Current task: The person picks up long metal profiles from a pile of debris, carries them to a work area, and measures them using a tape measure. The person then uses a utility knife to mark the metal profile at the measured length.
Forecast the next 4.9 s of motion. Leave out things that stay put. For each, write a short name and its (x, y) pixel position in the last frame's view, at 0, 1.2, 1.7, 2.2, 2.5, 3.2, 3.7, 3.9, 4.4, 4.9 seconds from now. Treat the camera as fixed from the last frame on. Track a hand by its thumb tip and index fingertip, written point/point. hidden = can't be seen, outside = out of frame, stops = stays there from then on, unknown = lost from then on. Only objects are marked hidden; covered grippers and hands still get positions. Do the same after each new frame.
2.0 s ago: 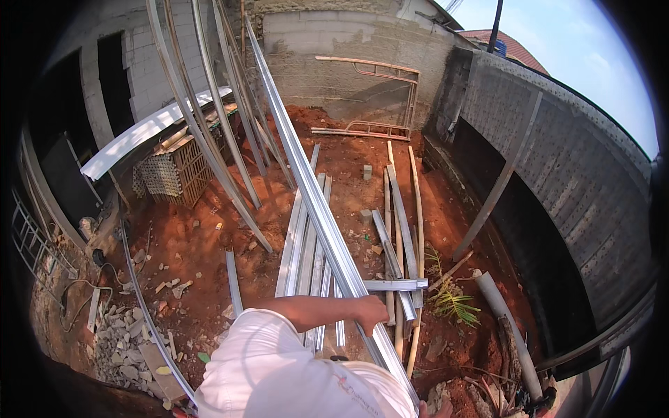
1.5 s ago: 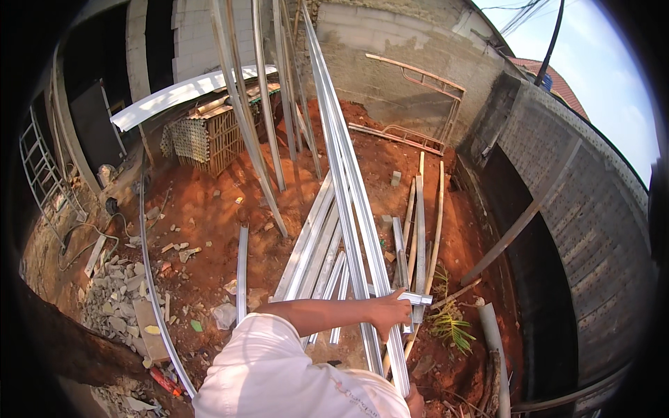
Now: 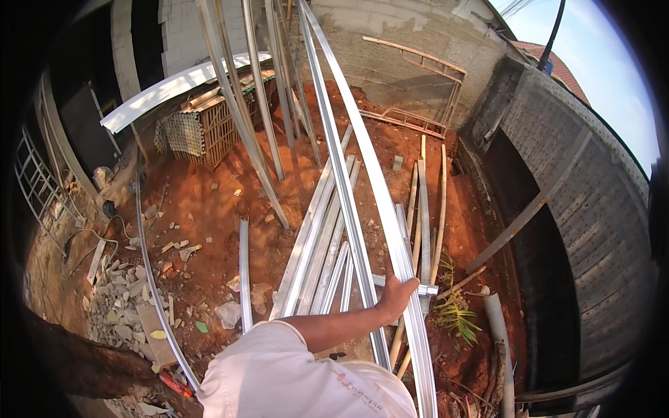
long silver metal channel profile: (392, 230) (393, 250) (413, 240) (470, 221) (545, 229) hidden hidden hidden hidden hidden
left hand: (415, 281)/(403, 258) (413, 290)/(408, 283) (429, 266)/(411, 247) (492, 242)/(484, 235) (540, 215)/(493, 177) (377, 323)/(350, 273) (212, 388)/(183, 348) outside/(148, 389) unknown
right hand: outside outside outside/(442, 417) (495, 371)/(537, 344) (567, 360)/(585, 330) unknown

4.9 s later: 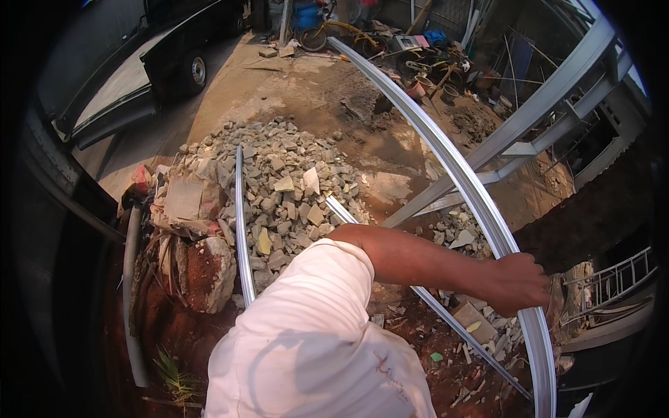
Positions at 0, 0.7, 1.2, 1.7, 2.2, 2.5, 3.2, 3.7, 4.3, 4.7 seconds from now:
long silver metal channel profile: (500, 238) (432, 316) (464, 334) (440, 319) (416, 304) (426, 283) (386, 257) (358, 184) (351, 133) (342, 97)
left hand: (514, 304)/(527, 298) (421, 299)/(440, 292) (440, 290)/(465, 283) (411, 246)/(423, 240) (378, 221)/(392, 214) (375, 225)/(413, 203) (344, 175)/(351, 163) (311, 108)/(314, 87) (299, 85)/(300, 75) (292, 65)/(292, 56)

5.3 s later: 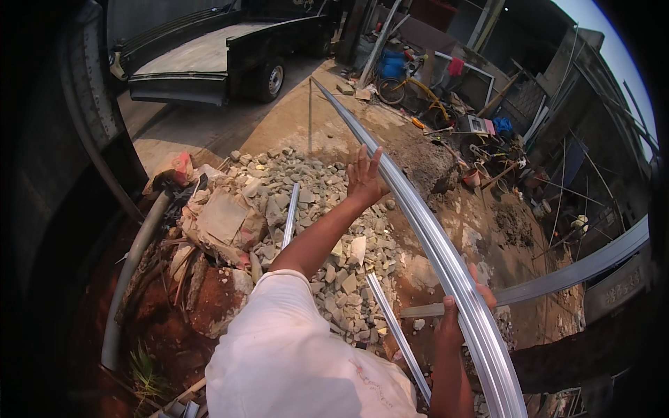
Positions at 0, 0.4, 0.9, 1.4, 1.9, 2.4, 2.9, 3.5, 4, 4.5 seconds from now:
long silver metal channel profile: (450, 272) (458, 306) (504, 408) (594, 311) (480, 356) (412, 354) (414, 371) (416, 384) (431, 383) (433, 375)
left hand: (389, 189)/(380, 148) (420, 257)/(448, 241) (420, 203)/(429, 188) (437, 141)/(453, 126) (424, 237)/(434, 233) (381, 265)/(391, 261) (381, 275)/(392, 271) (382, 289)/(392, 285) (393, 302)/(402, 298) (426, 358)/(432, 351)
right hand: (449, 296)/(476, 286) (439, 294)/(465, 278) outside/(545, 404) (606, 336)/(607, 328) (497, 378)/(493, 388) (432, 401)/(428, 407) (430, 396)/(425, 404) (436, 394)/(426, 401) (448, 392)/(437, 401) (413, 355)/(405, 363)

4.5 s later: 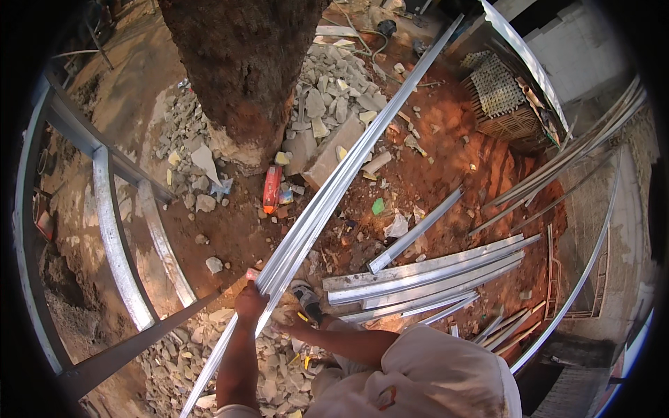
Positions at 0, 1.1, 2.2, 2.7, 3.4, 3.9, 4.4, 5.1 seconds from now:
long silver metal channel profile: (287, 261) (306, 247) (307, 243) (310, 242) (308, 245) (314, 240) (335, 247) (332, 245)
left hand: (268, 295)/(253, 288) (239, 375)/(224, 366) (250, 358)/(239, 353) (257, 350)/(247, 348) (286, 291)/(278, 288) (305, 259)/(297, 249) (278, 371)/(265, 358) (302, 319)/(292, 302)
right hand: (275, 324)/(286, 308) (338, 186)/(336, 195) (336, 193)/(345, 202) (337, 193)/(346, 201) (283, 316)/(281, 316) (283, 297)/(283, 298) (343, 217)/(340, 228) (320, 259)/(322, 258)

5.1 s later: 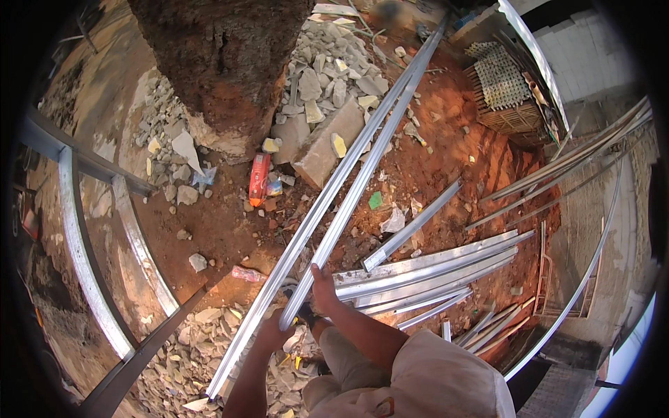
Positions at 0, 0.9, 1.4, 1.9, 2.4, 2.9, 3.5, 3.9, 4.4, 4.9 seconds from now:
long silver metal channel profile: (326, 249) (322, 250) (320, 243) (316, 246) (302, 275) (293, 285) (283, 290) (258, 324) (228, 378) (228, 378)
left hand: (294, 331)/(282, 312) (278, 351)/(268, 335) (277, 342)/(266, 325) (275, 336)/(266, 323) (281, 329)/(272, 315) (279, 320)/(269, 305) (271, 316)/(262, 300) (280, 340)/(263, 328) (306, 400)/(297, 397) (343, 398)/(332, 396)
right hand: (313, 265)/(315, 262) (342, 207)/(345, 212) (343, 198)/(345, 204) (342, 196)/(344, 203) (318, 237)/(323, 236) (307, 248)/(310, 246) (300, 244)/(307, 244) (301, 266)/(313, 254) (331, 329)/(329, 317) (296, 308)/(289, 304)

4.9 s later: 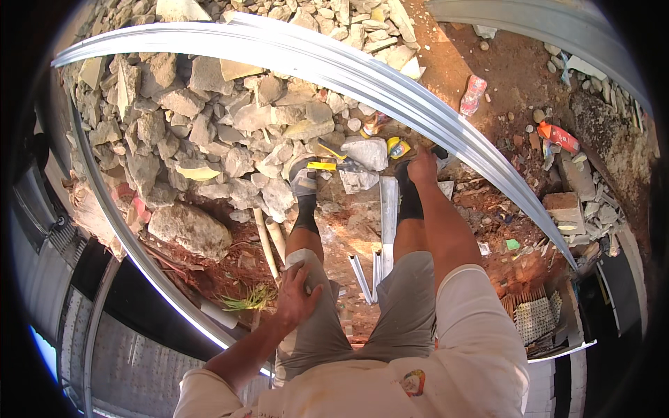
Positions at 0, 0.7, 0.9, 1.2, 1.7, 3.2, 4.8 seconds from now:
yellow tape measure: (397, 148) (398, 152) (402, 155) (400, 231) (421, 279) hidden hidden
left hand: (320, 288)/(310, 265) (326, 293)/(319, 270) (328, 289)/(319, 265) (371, 263)/(362, 223) (436, 268)/(433, 245) unknown
right hand: (414, 159)/(418, 148) (403, 158)/(408, 138) (403, 164)/(409, 147) (414, 235)/(406, 215) (458, 274)/(468, 237) unknown

